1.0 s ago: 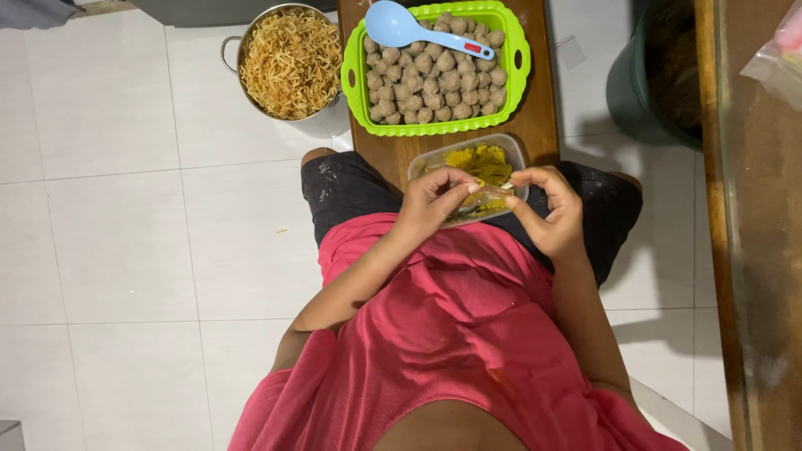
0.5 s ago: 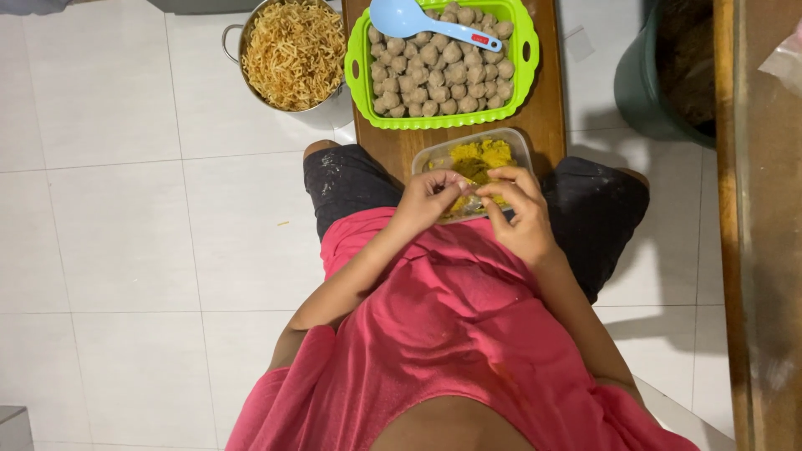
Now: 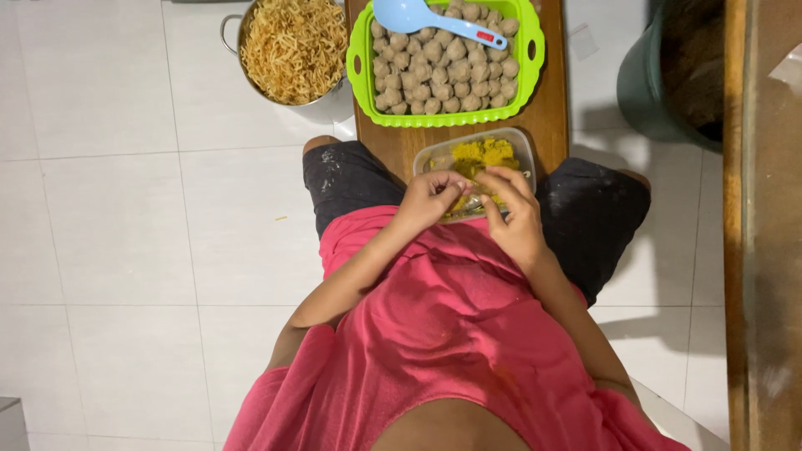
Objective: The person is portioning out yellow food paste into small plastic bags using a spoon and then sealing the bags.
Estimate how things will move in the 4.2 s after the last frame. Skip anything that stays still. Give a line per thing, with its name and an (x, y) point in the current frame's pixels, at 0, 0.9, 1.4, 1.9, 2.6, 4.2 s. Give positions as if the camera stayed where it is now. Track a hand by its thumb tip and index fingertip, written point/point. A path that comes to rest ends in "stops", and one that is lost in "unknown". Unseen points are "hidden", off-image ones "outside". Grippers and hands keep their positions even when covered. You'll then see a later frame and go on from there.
small clear bag of yellow paste: (469, 194) (471, 196) (478, 199) (481, 200) (483, 187) hidden
left hand: (463, 180)/(472, 184) (471, 179)/(476, 174) (483, 194)/(485, 186) (481, 196)/(483, 189) (485, 210)/(487, 165) (472, 198)/(478, 172)
right hand: (485, 193)/(477, 178) (486, 192)/(486, 186) (491, 194)/(493, 190) (486, 195)/(486, 194) (490, 186)/(490, 185) outside

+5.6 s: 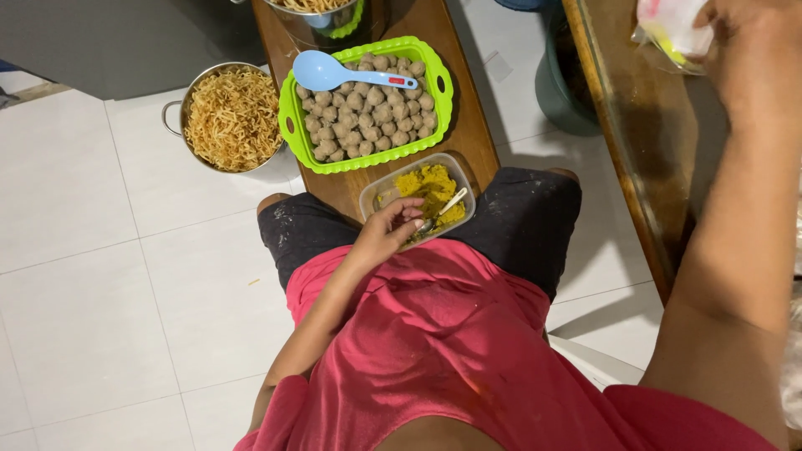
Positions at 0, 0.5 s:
right hand: (706, 53)/(698, 38) (680, 41)/(701, 41)

